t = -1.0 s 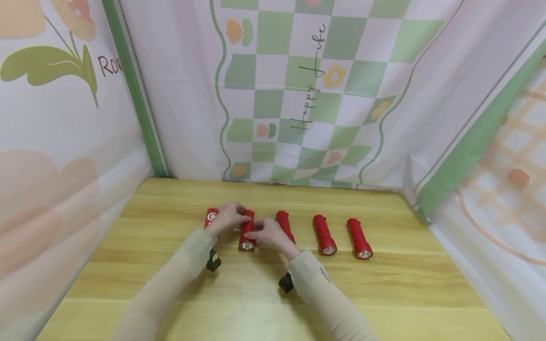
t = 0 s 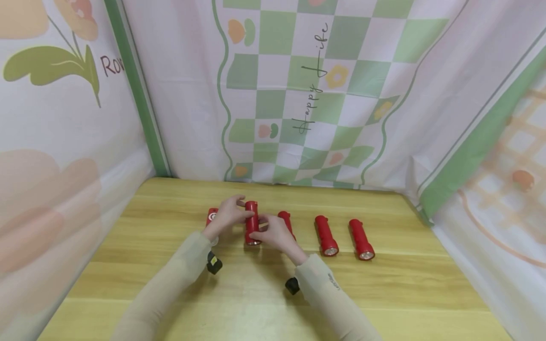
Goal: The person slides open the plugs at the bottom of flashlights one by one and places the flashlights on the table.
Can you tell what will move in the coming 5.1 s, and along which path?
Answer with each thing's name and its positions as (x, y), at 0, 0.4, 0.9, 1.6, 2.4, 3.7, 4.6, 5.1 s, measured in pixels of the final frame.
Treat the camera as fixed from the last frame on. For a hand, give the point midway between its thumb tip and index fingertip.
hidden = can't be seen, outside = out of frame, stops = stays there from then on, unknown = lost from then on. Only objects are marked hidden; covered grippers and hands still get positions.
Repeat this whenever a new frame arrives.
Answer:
red flashlight: (252, 223) (253, 221) (253, 222) (258, 222) (262, 222) (265, 227) stops
left hand: (260, 204) (263, 206) (262, 204) (265, 205) (266, 207) (269, 211) stops
right hand: (263, 227) (265, 226) (267, 225) (270, 222) (271, 222) (274, 224) stops

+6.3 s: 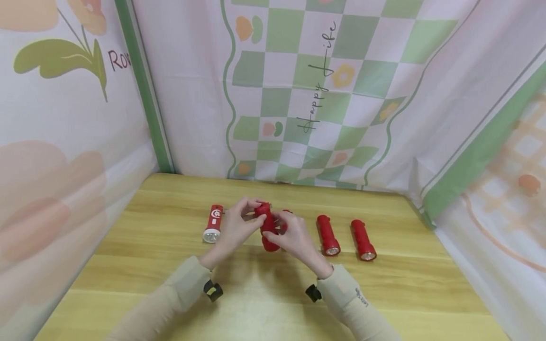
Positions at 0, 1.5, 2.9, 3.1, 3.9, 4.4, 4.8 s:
right hand: (277, 224) (274, 224) (275, 225) (274, 225) (273, 229) (270, 231) (269, 233)

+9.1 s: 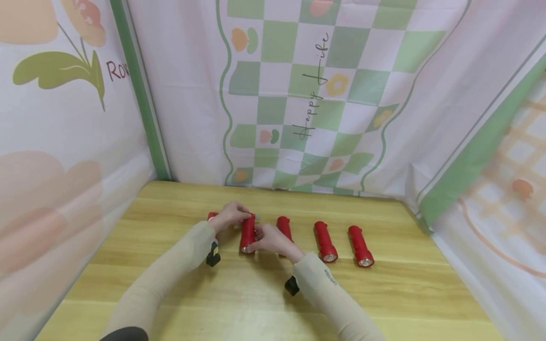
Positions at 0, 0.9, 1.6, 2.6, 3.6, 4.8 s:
left hand: (261, 216) (261, 217) (261, 217) (268, 201) (279, 206) (289, 209)
right hand: (257, 241) (258, 242) (267, 237) (279, 231) (292, 227) (302, 227)

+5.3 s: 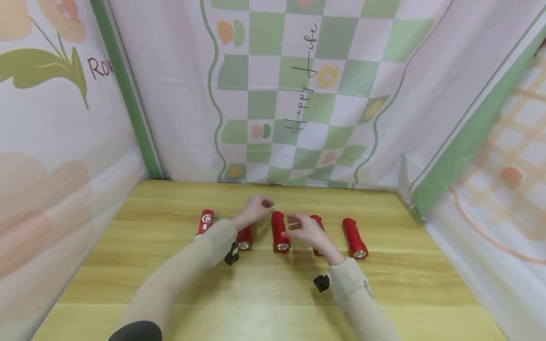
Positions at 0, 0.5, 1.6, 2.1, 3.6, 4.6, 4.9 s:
left hand: (285, 207) (286, 210) (288, 216) (288, 217) (290, 222) (292, 219) (292, 217)

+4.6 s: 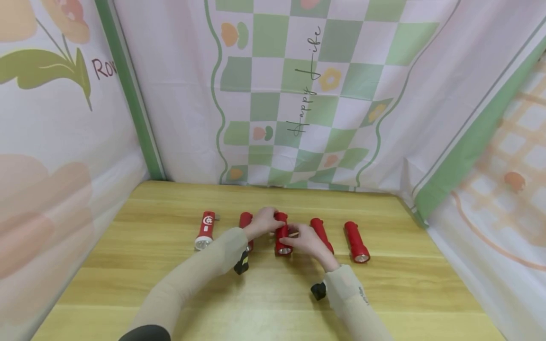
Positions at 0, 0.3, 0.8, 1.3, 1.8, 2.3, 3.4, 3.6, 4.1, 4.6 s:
left hand: (294, 221) (294, 219) (293, 218) (293, 216) (292, 215) (291, 214) (290, 215) (290, 213) stops

